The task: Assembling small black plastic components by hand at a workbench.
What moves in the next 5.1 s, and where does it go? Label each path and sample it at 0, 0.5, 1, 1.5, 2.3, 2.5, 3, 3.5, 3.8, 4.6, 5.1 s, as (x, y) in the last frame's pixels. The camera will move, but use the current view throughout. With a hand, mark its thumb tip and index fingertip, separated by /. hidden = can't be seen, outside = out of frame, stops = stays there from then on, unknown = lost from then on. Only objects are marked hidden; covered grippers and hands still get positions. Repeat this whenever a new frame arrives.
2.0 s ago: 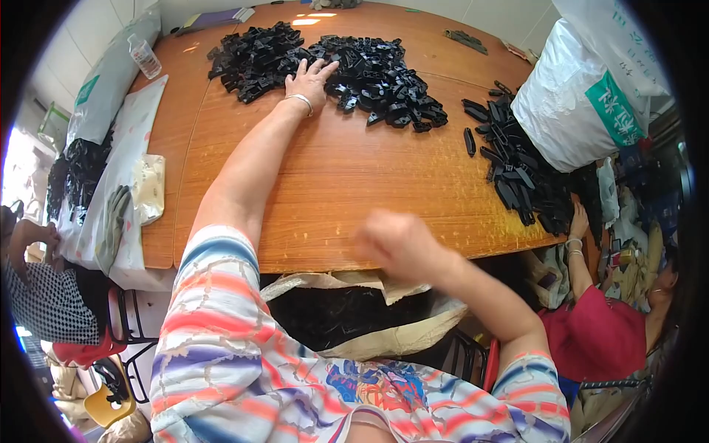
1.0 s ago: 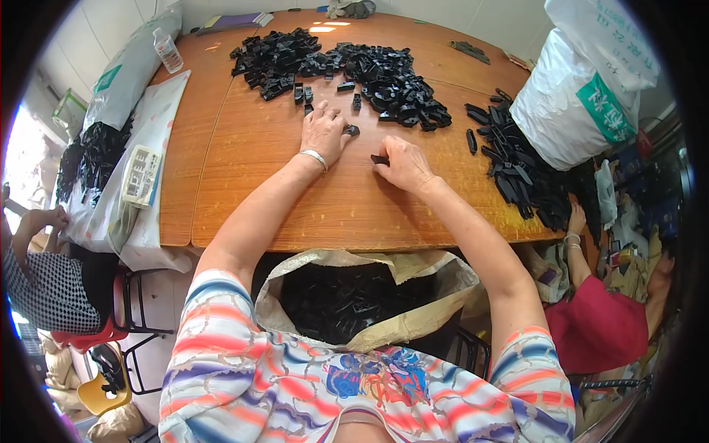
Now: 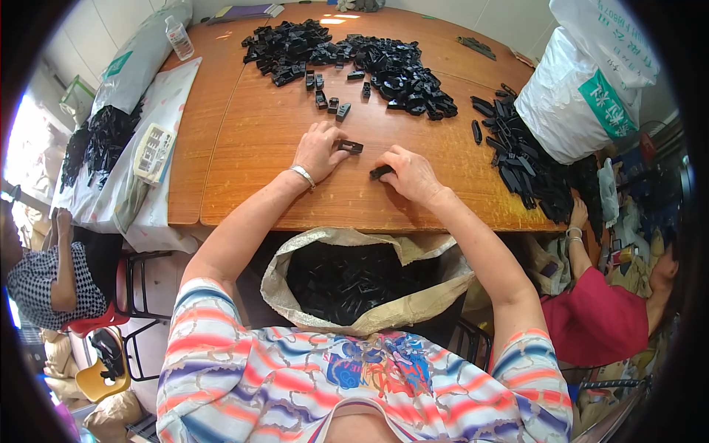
black plastic clip lever: (380, 172) (358, 145) (353, 150) hidden hidden hidden hidden hidden hidden hidden hidden
black plastic clip housing: (342, 111) (342, 111) (342, 111) (344, 107) (358, 148) (356, 148) (358, 147) (354, 148) (360, 149) hidden hidden
black plastic clip lever: hidden hidden hidden hidden (396, 114) (389, 134) (390, 146) (363, 146) (363, 150) hidden hidden
black plastic clip housing: (321, 100) (321, 100) (321, 100) (321, 100) (321, 100) (321, 100) (321, 100) (321, 100) (321, 100) (324, 101) (343, 148)
left hand: (344, 151)/(343, 136) (349, 154)/(346, 141) (345, 144)/(340, 142) (346, 113)/(338, 100) (350, 156)/(349, 141) (351, 158)/(349, 146) (352, 156)/(345, 145) (352, 155)/(347, 145) (355, 144)/(346, 144) (327, 109)/(320, 108) (335, 158)/(335, 137)
right hand: (384, 173)/(380, 164) (357, 152)/(357, 141) (353, 155)/(353, 144) (362, 276)/(355, 257) (401, 111)/(398, 104) (385, 133)/(389, 126) (394, 153)/(397, 144) (367, 151)/(366, 144) (365, 153)/(367, 147) (366, 178)/(365, 174) (376, 95)/(367, 90)

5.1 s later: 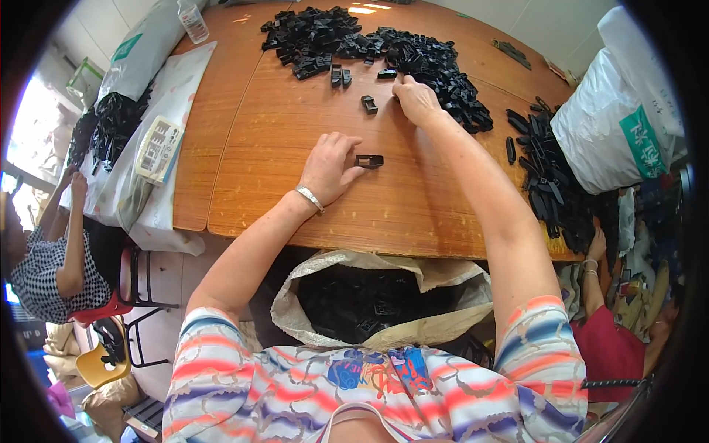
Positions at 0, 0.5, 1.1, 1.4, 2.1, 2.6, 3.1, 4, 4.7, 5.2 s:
black plastic clip housing: (369, 161) (366, 161) (370, 159) (385, 172) hidden hidden hidden hidden hidden hidden
black plastic clip lever: (397, 89) (380, 154) (374, 158) (389, 170) hidden hidden hidden hidden hidden hidden
black plastic clip housing: (369, 104) (369, 104) (369, 104) (369, 104) (400, 122) (386, 160) (390, 166) (383, 168) hidden hidden
black plastic clip lever: hidden hidden hidden hidden hidden (425, 132) (434, 157) (382, 159) hidden hidden
left hand: (358, 166)/(359, 143) (358, 165)/(357, 153) (365, 152)/(356, 151) (374, 166)/(363, 160) (381, 118)/(377, 113) (362, 166)/(357, 155) (370, 167)/(365, 157) (375, 158)/(367, 155) (344, 78)/(321, 73) (354, 123)/(345, 125)
right hand: (405, 98)/(395, 90) (380, 158)/(386, 145) (374, 165)/(373, 152) (386, 178)/(388, 164) (453, 145)/(449, 144) (424, 136)/(430, 128) (441, 160)/(440, 147) (382, 165)/(382, 154) (380, 319)/(374, 302) (404, 178)/(404, 172)

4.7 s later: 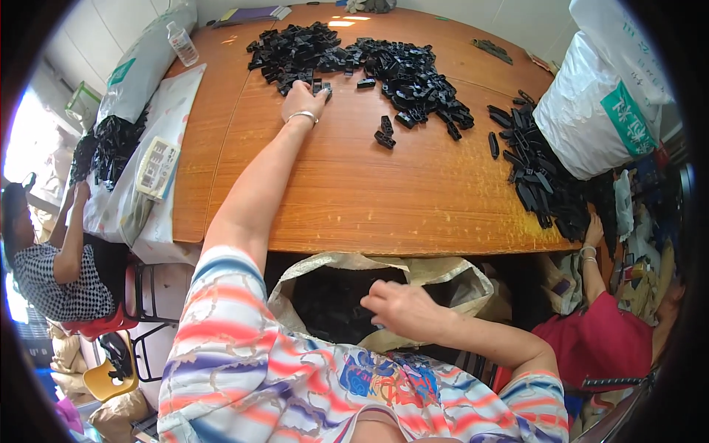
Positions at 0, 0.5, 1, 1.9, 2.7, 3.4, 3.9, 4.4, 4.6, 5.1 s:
black plastic clip housing: hidden (335, 124) (353, 160) (346, 166) (356, 167) hidden hidden hidden hidden hidden
black plastic clip lever: (384, 140) (384, 140) (379, 146) (356, 163) (359, 167) hidden hidden hidden hidden hidden
black plastic clip housing: hidden (343, 95) (343, 95) (343, 95) (343, 95) (346, 100) (359, 145) (355, 148) (354, 147) (349, 146)
black plastic clip lever: (387, 124) (387, 124) (387, 124) (387, 124) (387, 124) (387, 124) (383, 129) (388, 149) (378, 139) (359, 141)
left hand: (326, 90)/(305, 88) (338, 133)/(329, 136) (343, 157)/(348, 150) (346, 175)/(341, 164) (347, 165)/(339, 162) (339, 99)/(347, 93) (352, 140)/(351, 137) (355, 154)/(352, 141) (351, 152)/(346, 142) (353, 153)/(346, 143)
right hand: (373, 320)/(366, 303) (387, 182)/(387, 176) (376, 148)/(379, 132) (361, 168)/(361, 163) (359, 174)/(356, 162) (386, 263)/(387, 254) (389, 128)/(379, 115) (397, 146)/(392, 142) (384, 144)/(385, 137) (366, 145)/(361, 136)

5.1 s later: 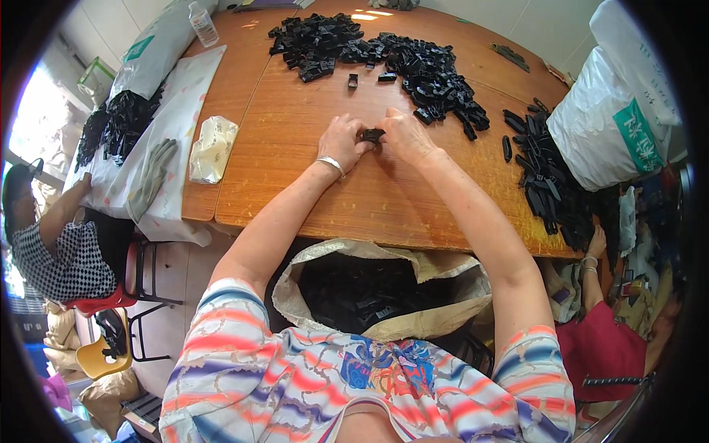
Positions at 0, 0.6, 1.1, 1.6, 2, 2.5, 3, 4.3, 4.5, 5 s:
pile of black plastic levers: (434, 79) (434, 79) (434, 79) (434, 79) (434, 79) (434, 79) (434, 79) (423, 79) (431, 76) (435, 98)
black plastic clip housing: (352, 81) (352, 81) (352, 81) (358, 94) (371, 142) (375, 151) (371, 150) hidden hidden hidden
black plastic clip lever: (422, 115) (422, 115) (422, 115) (422, 115) (393, 147) (406, 165) (382, 150) hidden hidden hidden
left hand: (369, 144)/(363, 133) (367, 136)/(361, 134) (350, 101)/(355, 85) (350, 96)/(357, 87) (363, 146)/(366, 137) (366, 156)/(362, 142) (364, 155)/(360, 145) (326, 83)/(321, 63) (332, 85)/(328, 64) (335, 90)/(337, 69)
right hand: (383, 137)/(378, 128) (373, 148)/(378, 140) (385, 302)/(377, 283) (424, 120)/(426, 110) (398, 148)/(393, 146) (407, 167)/(408, 157) (380, 157)/(379, 145) (388, 45)/(386, 40) (376, 36)/(376, 33) (375, 72)/(374, 68)

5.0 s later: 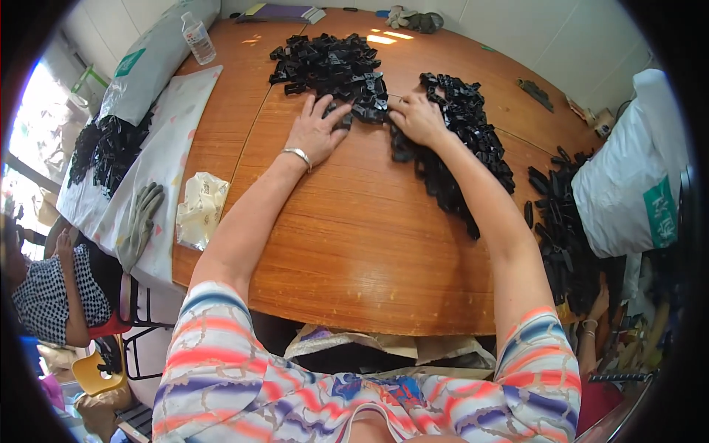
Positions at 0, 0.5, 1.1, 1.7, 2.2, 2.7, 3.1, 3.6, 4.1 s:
pile of black plastic housings: (330, 71) (330, 71) (343, 92) (351, 136) (340, 142) stops
pile of black plastic levers: (456, 150) (452, 167) stops
few loose black plastic housings: hidden hidden hidden (318, 40) (318, 40) (318, 40) (336, 44) (352, 48) (352, 94)
left hand: (345, 132)/(349, 107) (311, 66)/(304, 46) (329, 60)/(326, 52) (335, 124)/(327, 94) (299, 170)/(295, 137) (293, 101)/(293, 93) (286, 13)/(299, 13) (359, 55)/(355, 51) (360, 103)/(355, 82)
right hand: (392, 113)/(390, 106) (389, 77)/(395, 75) (332, 50)/(333, 49) (367, 109)/(376, 82) (455, 277)/(465, 256) (452, 266)/(451, 239) (458, 281)/(451, 249) (453, 281)/(446, 248) (448, 246)/(447, 225)

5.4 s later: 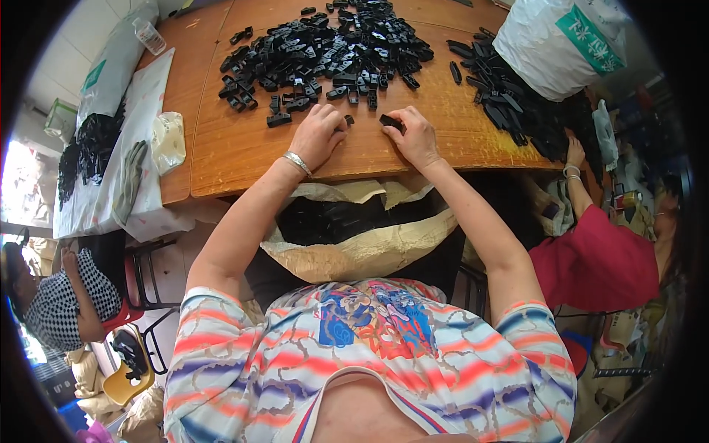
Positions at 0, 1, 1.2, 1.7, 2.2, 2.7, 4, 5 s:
black plastic clip lever: (391, 122) (355, 129) (353, 130) (361, 127) hidden hidden hidden hidden
black plastic clip housing: hidden hidden hidden hidden hidden (344, 110) (299, 129) (306, 141)
black plastic clip lever: hidden hidden hidden hidden (372, 101) (374, 110) (342, 140) (316, 136)
left hand: (340, 132)/(339, 125) (340, 136)/(337, 124) (344, 137)/(338, 128) (348, 129)/(340, 129) (330, 113)/(328, 101) (338, 117)/(332, 112) (296, 129)/(294, 120) (304, 146)/(300, 135)
right hand: (386, 127)/(390, 117) (359, 133)/(355, 121) (358, 134)/(354, 123) (363, 137)/(359, 120) (356, 156)/(355, 146) (372, 113)/(377, 98) (351, 146)/(351, 137) (318, 142)/(312, 130)

